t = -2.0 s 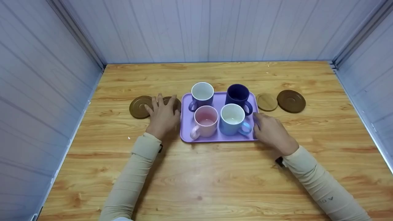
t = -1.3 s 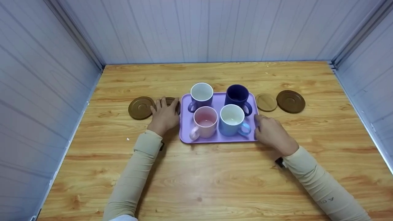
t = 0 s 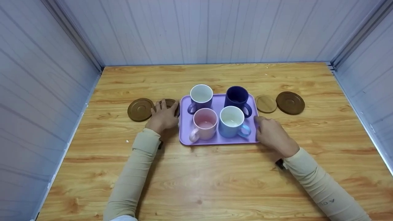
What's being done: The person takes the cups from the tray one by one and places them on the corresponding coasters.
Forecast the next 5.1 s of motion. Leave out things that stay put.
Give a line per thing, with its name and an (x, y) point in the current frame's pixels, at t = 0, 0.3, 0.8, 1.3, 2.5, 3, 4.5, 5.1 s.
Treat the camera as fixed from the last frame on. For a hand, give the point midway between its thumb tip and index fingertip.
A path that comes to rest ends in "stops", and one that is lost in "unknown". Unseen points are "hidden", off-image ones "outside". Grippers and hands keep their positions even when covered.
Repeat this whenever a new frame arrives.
dark brown round coaster: (168, 108) (168, 107) (169, 103) (169, 100) (172, 90) (175, 86) (185, 81) (190, 81)
left hand: (175, 107) (175, 106) (175, 101) (175, 98) (179, 88) (181, 84) (192, 79) (198, 82)

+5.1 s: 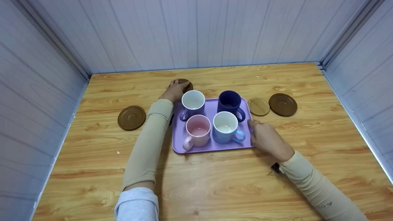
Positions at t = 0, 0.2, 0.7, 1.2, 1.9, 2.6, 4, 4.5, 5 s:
left hand: (190, 87) (190, 87) (191, 87) (181, 77) (174, 88) (169, 114) (176, 123) stops

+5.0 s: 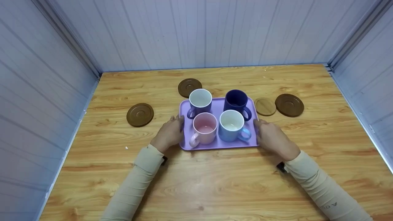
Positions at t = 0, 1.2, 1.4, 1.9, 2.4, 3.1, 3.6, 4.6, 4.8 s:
light wooden round coaster: (265, 107) (265, 107) (265, 107) (265, 106) (265, 106) (264, 102) (262, 97) (257, 88) (256, 87)
right hand: (254, 125) (260, 101) (259, 101) (257, 106) (258, 108) (259, 106) (256, 101) (253, 89) (249, 87)

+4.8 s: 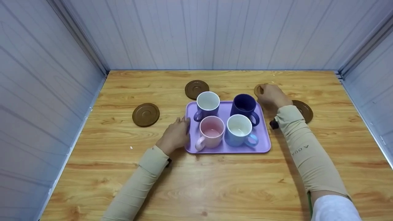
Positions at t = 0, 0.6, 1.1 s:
light wooden round coaster: (264, 91) (256, 89) (248, 89)
right hand: (257, 91) (249, 90) (242, 92)

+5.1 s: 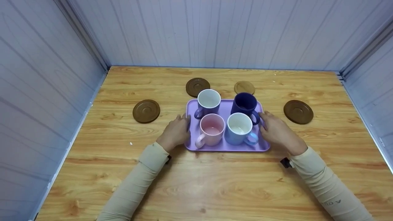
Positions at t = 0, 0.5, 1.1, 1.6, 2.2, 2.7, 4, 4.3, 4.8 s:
left hand: (188, 120) (187, 120) (188, 120) (186, 115) (164, 103) (159, 104) unknown
right hand: (258, 117) (259, 127) stops

